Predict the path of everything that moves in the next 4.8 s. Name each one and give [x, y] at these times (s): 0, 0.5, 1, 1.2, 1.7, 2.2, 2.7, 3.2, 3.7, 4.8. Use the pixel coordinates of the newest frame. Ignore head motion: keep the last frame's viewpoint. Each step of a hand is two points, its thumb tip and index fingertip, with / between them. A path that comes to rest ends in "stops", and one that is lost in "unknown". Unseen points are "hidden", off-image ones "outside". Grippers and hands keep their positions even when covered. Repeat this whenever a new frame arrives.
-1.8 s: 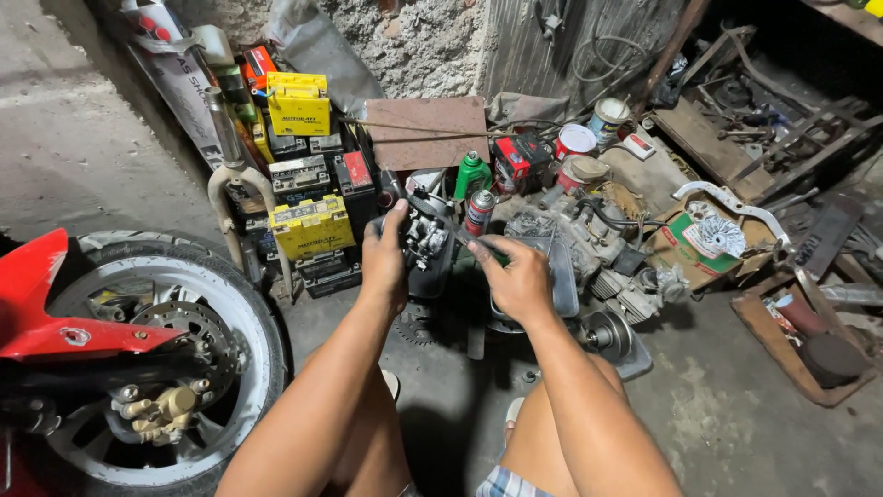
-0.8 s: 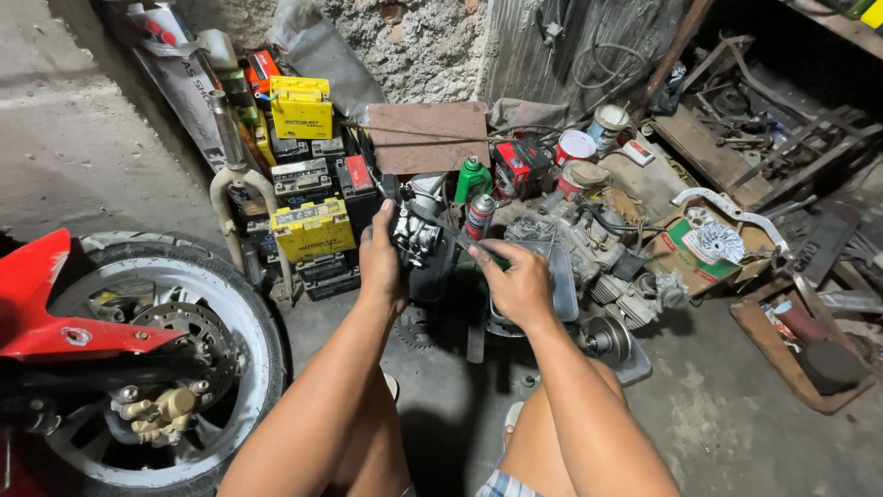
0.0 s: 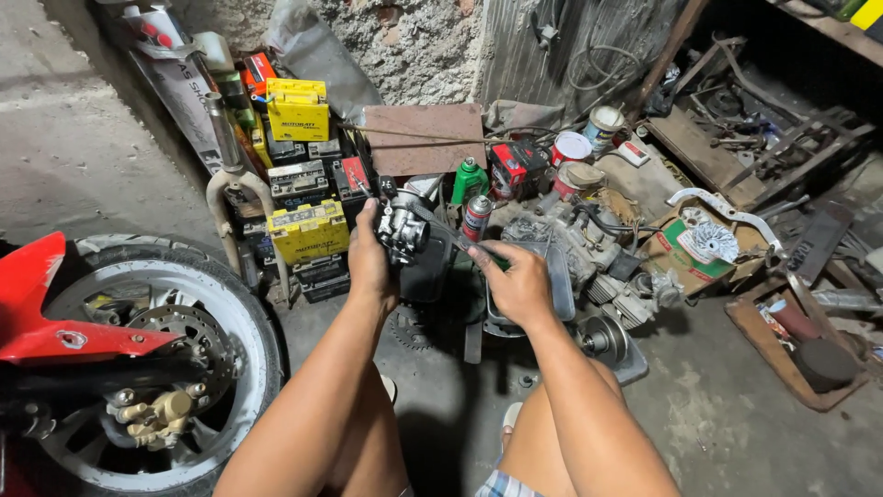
left hand: [374, 193]/[385, 211] [375, 191]/[388, 210] [376, 193]/[387, 208] [379, 197]/[387, 215] [378, 194]/[385, 217] [373, 196]/[388, 211] [380, 194]/[394, 209] [390, 201]/[392, 220] [396, 199]/[390, 220] [383, 197]/[383, 221]

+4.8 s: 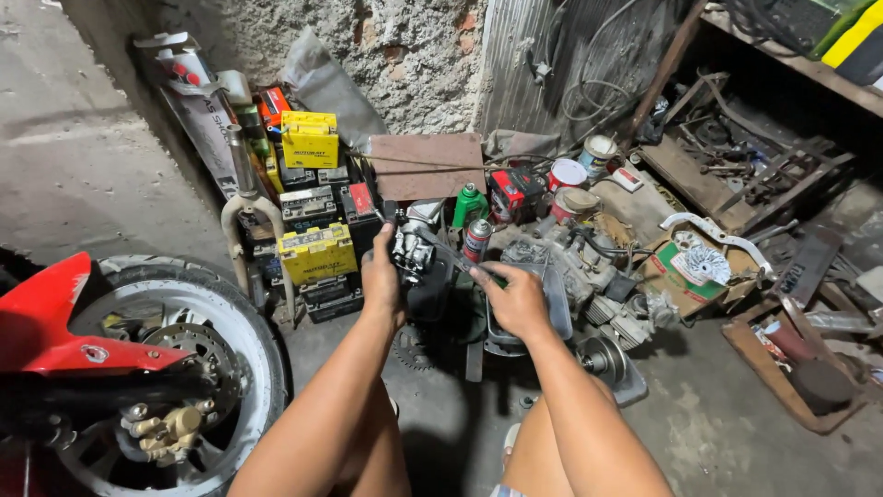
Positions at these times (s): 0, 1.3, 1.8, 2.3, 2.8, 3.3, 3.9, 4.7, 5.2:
flat metal file with green handle: [461, 261] [462, 262] [457, 259] [454, 259] [474, 255] [485, 232] [448, 286] stops
left hand: [391, 220]/[389, 243] [400, 223]/[392, 246] [383, 223]/[381, 248] [390, 220]/[389, 245] [391, 212]/[403, 228] [377, 218]/[395, 224] [373, 214]/[389, 231] stops
right hand: [476, 270]/[475, 267] [476, 270]/[475, 266] [469, 267]/[469, 264] [465, 268]/[463, 264] [488, 263]/[487, 259] [496, 269]/[496, 258] [475, 300]/[476, 284] [471, 292]/[473, 295] [471, 298]/[481, 280]

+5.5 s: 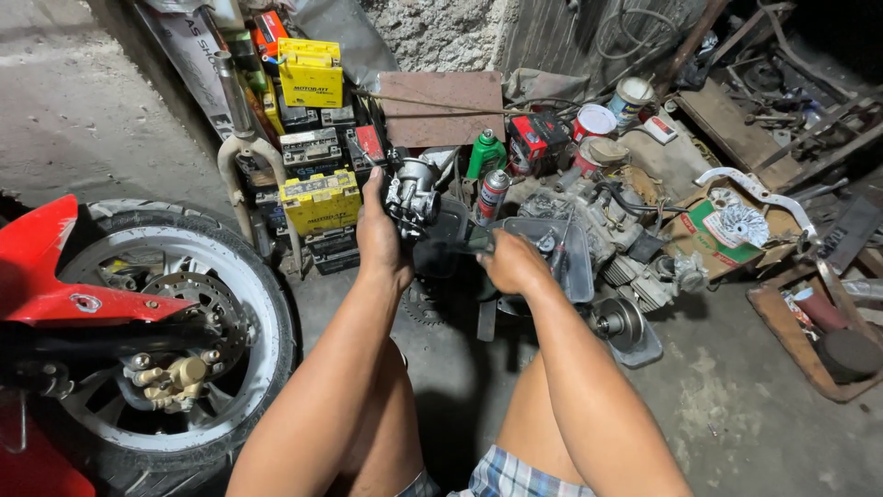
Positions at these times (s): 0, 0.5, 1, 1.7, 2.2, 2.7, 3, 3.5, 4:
silver metal carburetor: [413, 195] [407, 190] [399, 190] [394, 187] [395, 192] [425, 204] [442, 210] [418, 205] [418, 201]
flat metal file with green handle: [466, 247] [466, 244] [469, 239] [465, 228] [485, 206] [486, 208] [484, 215] [469, 209] [474, 209]
left hand: [380, 152]/[395, 181] [375, 148]/[389, 177] [366, 149]/[381, 180] [360, 148]/[376, 177] [361, 165]/[371, 192] [411, 162]/[398, 185] [440, 179]/[411, 189] [415, 175]/[391, 189] [412, 163]/[393, 187]
right hand: [482, 256]/[495, 236] [477, 250]/[493, 239] [481, 250]/[495, 233] [483, 245]/[492, 243] [493, 223]/[495, 219] [500, 219]/[499, 221] [496, 225]/[492, 223] [483, 220]/[480, 221] [491, 220]/[487, 219]

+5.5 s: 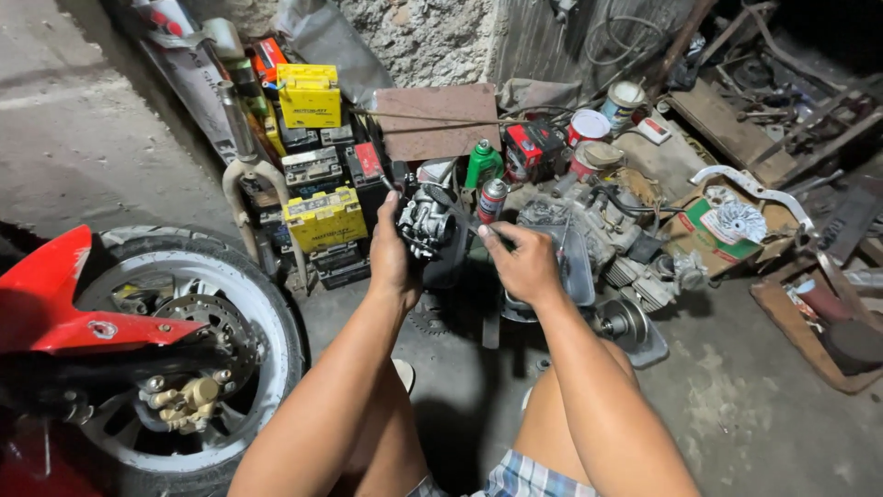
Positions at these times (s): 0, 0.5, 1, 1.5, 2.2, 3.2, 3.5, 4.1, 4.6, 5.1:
silver metal carburetor: [424, 222] [431, 214] [392, 213] [407, 215] [422, 212] [420, 214] [446, 225] [432, 227] [407, 211] [429, 219]
flat metal file with green handle: [472, 221] [495, 219] [463, 217] [470, 217] [479, 218] [478, 224] [486, 225] [468, 224] [478, 223] [477, 221]
left hand: [397, 180]/[412, 198] [397, 182]/[435, 191] [352, 184]/[397, 188] [368, 186]/[411, 196] [389, 180]/[422, 186] [397, 183]/[397, 197] [433, 195]/[416, 206] [420, 196]/[399, 210] [372, 180]/[387, 193] [403, 184]/[407, 201]
right hand: [486, 232]/[482, 231] [511, 232]/[504, 233] [476, 227]/[475, 227] [482, 225]/[480, 225] [494, 228]/[493, 228] [494, 233]/[494, 231] [503, 236]/[502, 233] [484, 235]/[484, 231] [495, 233]/[496, 233] [492, 231]/[493, 231]

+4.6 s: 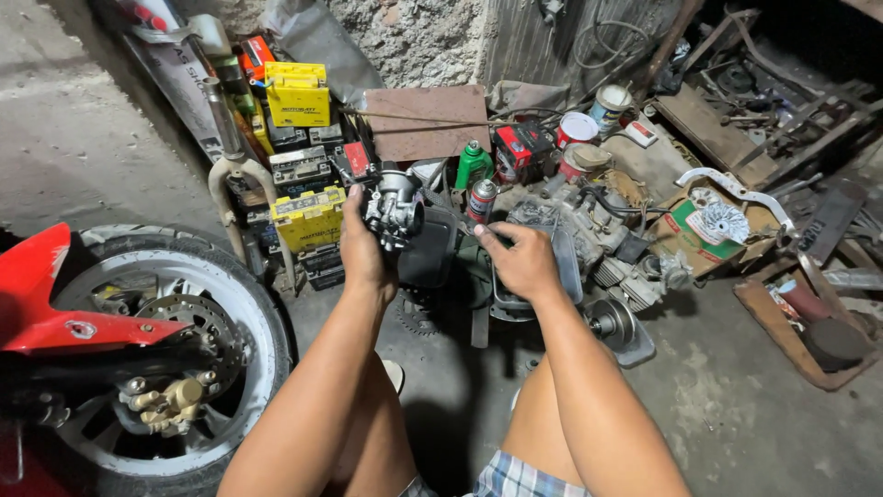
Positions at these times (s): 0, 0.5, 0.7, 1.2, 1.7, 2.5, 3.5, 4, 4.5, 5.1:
silver metal carburetor: [395, 210] [417, 217] [414, 219] [395, 213] [406, 212] [403, 214] [409, 217] [412, 214] [407, 210] [397, 213]
left hand: [359, 178]/[375, 192] [391, 183]/[395, 200] [388, 180]/[393, 201] [363, 176]/[374, 196] [370, 174]/[386, 195] [369, 176]/[381, 198] [381, 183]/[386, 208] [383, 179]/[391, 202] [377, 170]/[386, 193] [366, 172]/[378, 192]
right hand: [483, 233]/[484, 232] [481, 231]/[481, 231] [474, 230]/[473, 230] [468, 231]/[466, 231] [486, 232]/[485, 235] [479, 232]/[478, 233] [472, 230]/[470, 230] [483, 231]/[480, 232] [478, 231]/[477, 231] [473, 231]/[472, 233]

